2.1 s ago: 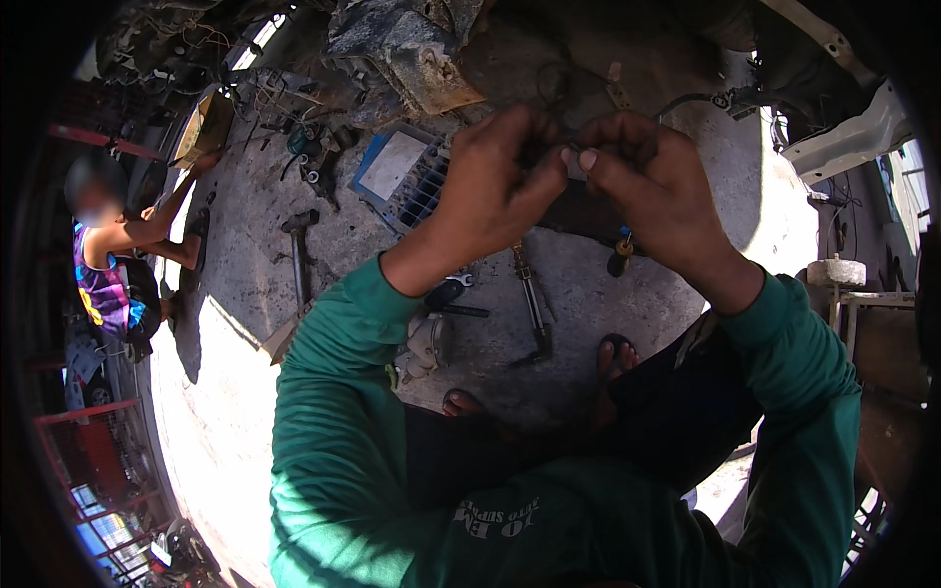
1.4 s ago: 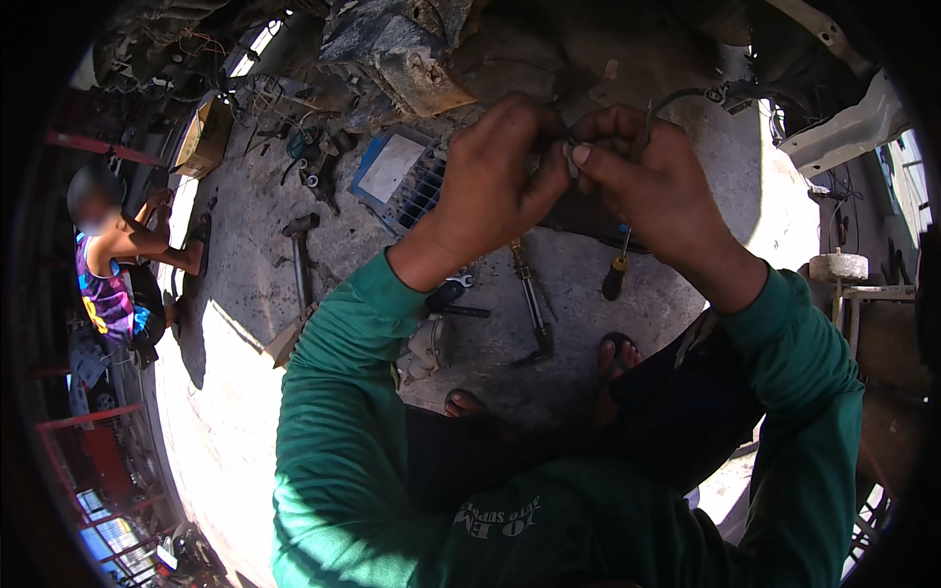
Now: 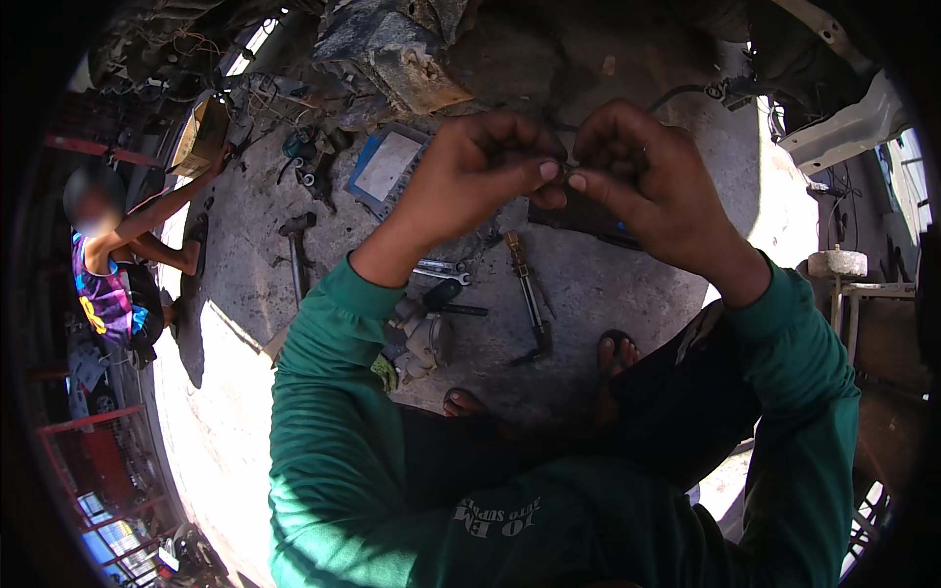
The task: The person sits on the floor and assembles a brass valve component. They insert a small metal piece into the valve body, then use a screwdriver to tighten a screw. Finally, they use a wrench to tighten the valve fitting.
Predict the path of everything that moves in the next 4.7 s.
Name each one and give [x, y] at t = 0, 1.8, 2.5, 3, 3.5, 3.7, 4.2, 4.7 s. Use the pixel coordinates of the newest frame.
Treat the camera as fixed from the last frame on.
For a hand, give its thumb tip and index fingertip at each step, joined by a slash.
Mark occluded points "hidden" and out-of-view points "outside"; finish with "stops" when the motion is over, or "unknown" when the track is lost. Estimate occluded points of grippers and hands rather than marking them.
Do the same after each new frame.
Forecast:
right hand: [583, 174]/[585, 150] [585, 175]/[593, 168] [581, 174]/[588, 177] [585, 179]/[592, 166] [578, 182]/[585, 176] stops

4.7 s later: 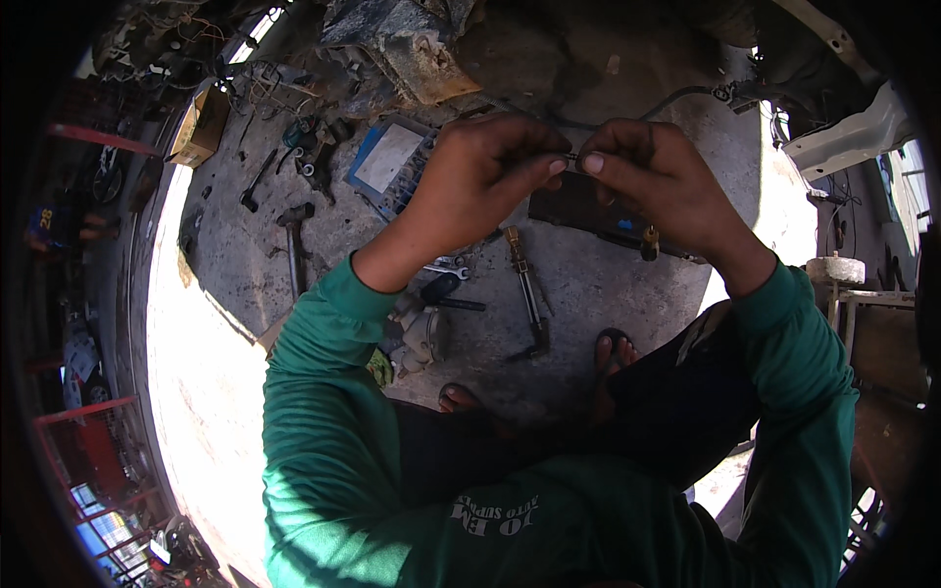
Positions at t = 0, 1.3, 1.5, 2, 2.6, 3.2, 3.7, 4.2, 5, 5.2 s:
small metal valve pin: [572, 157] [575, 163] [575, 162] [575, 176] [589, 184] [569, 186] [570, 178] [573, 169] [586, 196] [587, 195]
right hand: [587, 160]/[590, 175] [588, 173]/[587, 173] [587, 172]/[587, 171] [582, 179]/[582, 184] [588, 176]/[594, 188] [583, 193]/[581, 183] [585, 185]/[586, 171] [593, 178]/[592, 172] stops

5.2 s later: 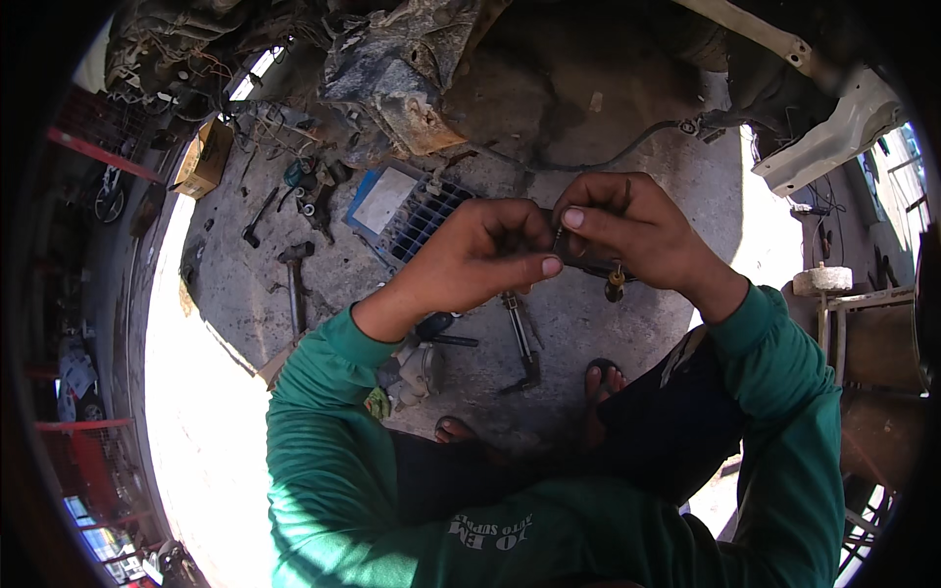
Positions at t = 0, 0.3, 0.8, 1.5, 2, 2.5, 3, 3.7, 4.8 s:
brass and steel cutting torch: [519, 329] [519, 329] [519, 329] [519, 329] [519, 329] [519, 329] [519, 329] [519, 329] [435, 363]
small metal valve pin: [559, 235] [558, 235] [554, 235] [554, 231] [555, 226] [556, 226] [555, 223] [541, 228] [546, 307]
left hand: [553, 269]/[543, 257] [551, 269]/[540, 257] [547, 264]/[540, 257] [546, 262]/[539, 255] [546, 259]/[537, 250] [546, 255]/[535, 247] [537, 239]/[529, 245] [519, 311]/[499, 320] [440, 348]/[457, 350]
right hand: [567, 220]/[563, 230] [565, 219]/[563, 231] [562, 217]/[562, 230] [560, 216]/[563, 230] [564, 216]/[561, 227] [567, 219]/[560, 227] [566, 221]/[559, 225] [557, 233]/[560, 224] [548, 302]/[557, 303]

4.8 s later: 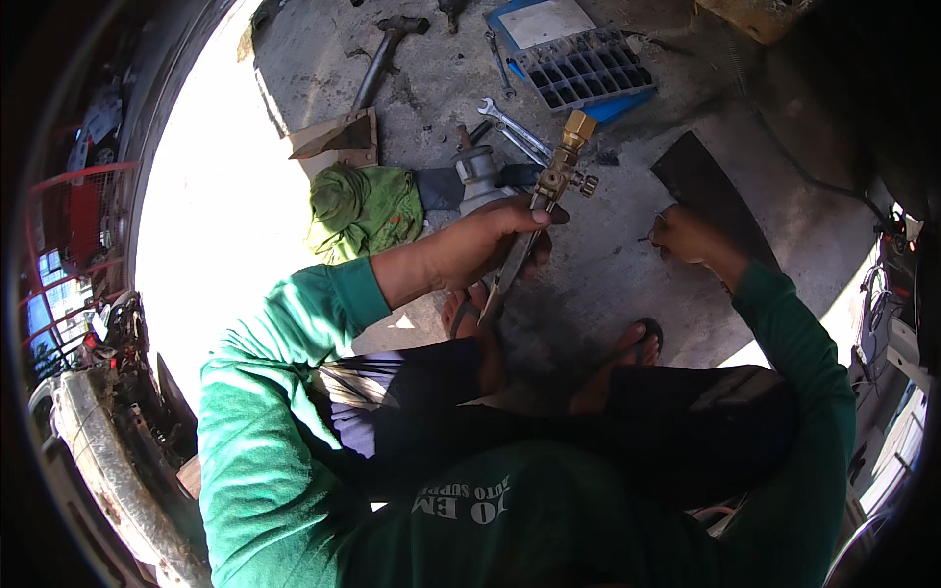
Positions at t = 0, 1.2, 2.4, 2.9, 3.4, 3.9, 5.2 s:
brass and steel cutting torch: [529, 228] [599, 203] [593, 197] [610, 202] [599, 220] [606, 229] [606, 253]
black and yellow handled screwdriver: hidden hidden [672, 278] [673, 278] [716, 265] [788, 241] [718, 282]
left hand: [545, 214]/[556, 227] [630, 237]/[610, 225] [627, 214]/[605, 216] [638, 228]/[623, 224] [621, 242]/[621, 252] [626, 278]/[616, 265] [644, 269]/[641, 258]
right hand: [652, 235]/[658, 241] [645, 221]/[632, 223] [654, 225]/[647, 216] [653, 224]/[647, 213] [657, 225]/[648, 216] [722, 239]/[712, 216] [665, 258]/[651, 233]

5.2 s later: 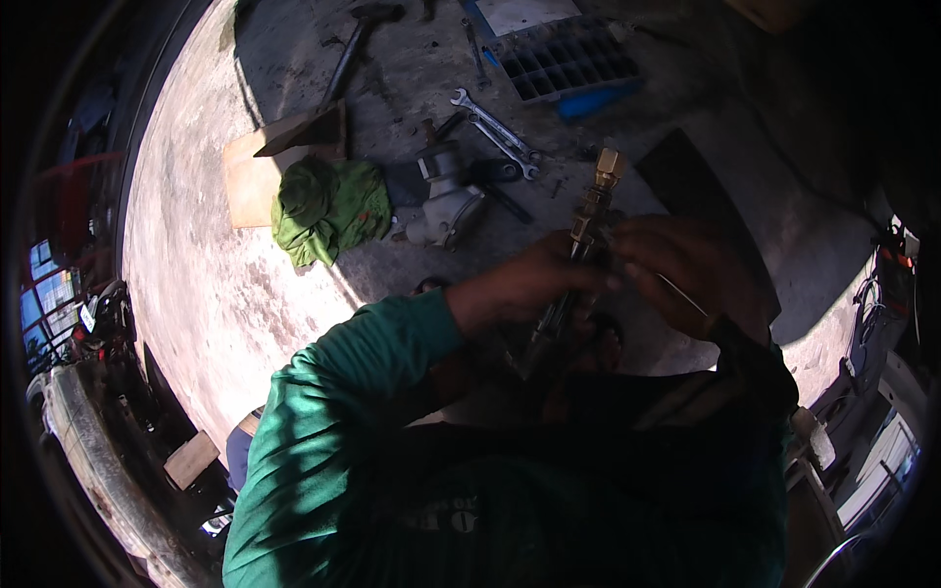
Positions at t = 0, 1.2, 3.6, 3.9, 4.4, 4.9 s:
brass and steel cutting torch: [573, 265] [572, 238] [557, 283] [553, 276] [533, 273] [477, 265]
black and yellow handled screwdriver: [697, 306] [715, 288] [627, 244] [551, 236] stops
left hand: [616, 283]/[615, 269] [611, 279]/[610, 264] [552, 300]/[559, 286] [546, 296]/[560, 273] [533, 303]/[551, 272] [397, 110]/[400, 95]
right hand: [638, 275]/[622, 247] [653, 269]/[646, 248] [628, 252]/[634, 232] [634, 187]/[441, 91] unknown

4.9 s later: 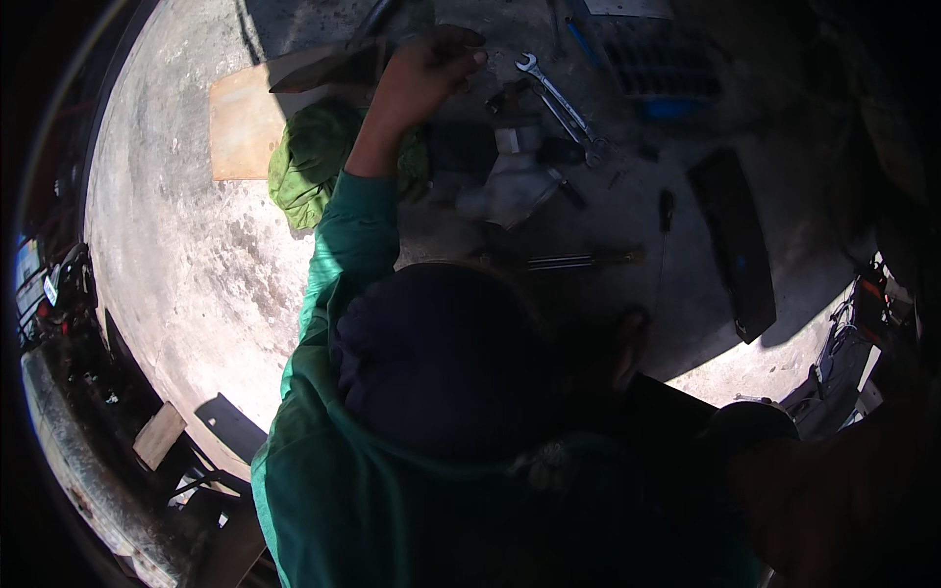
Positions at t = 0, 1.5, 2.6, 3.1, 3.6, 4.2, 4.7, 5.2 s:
brass and steel cutting torch: [566, 262] [566, 262] [566, 262] [585, 262] [618, 215] [602, 203] stops
small metal valve pin: hidden [624, 151] [627, 157] hidden hidden hidden [628, 179] hidden
left hand: [487, 62]/[487, 44] [610, 151]/[616, 134] [612, 147]/[616, 141] [587, 285]/[594, 254] [624, 245]/[623, 222] [614, 222]/[606, 175] stops

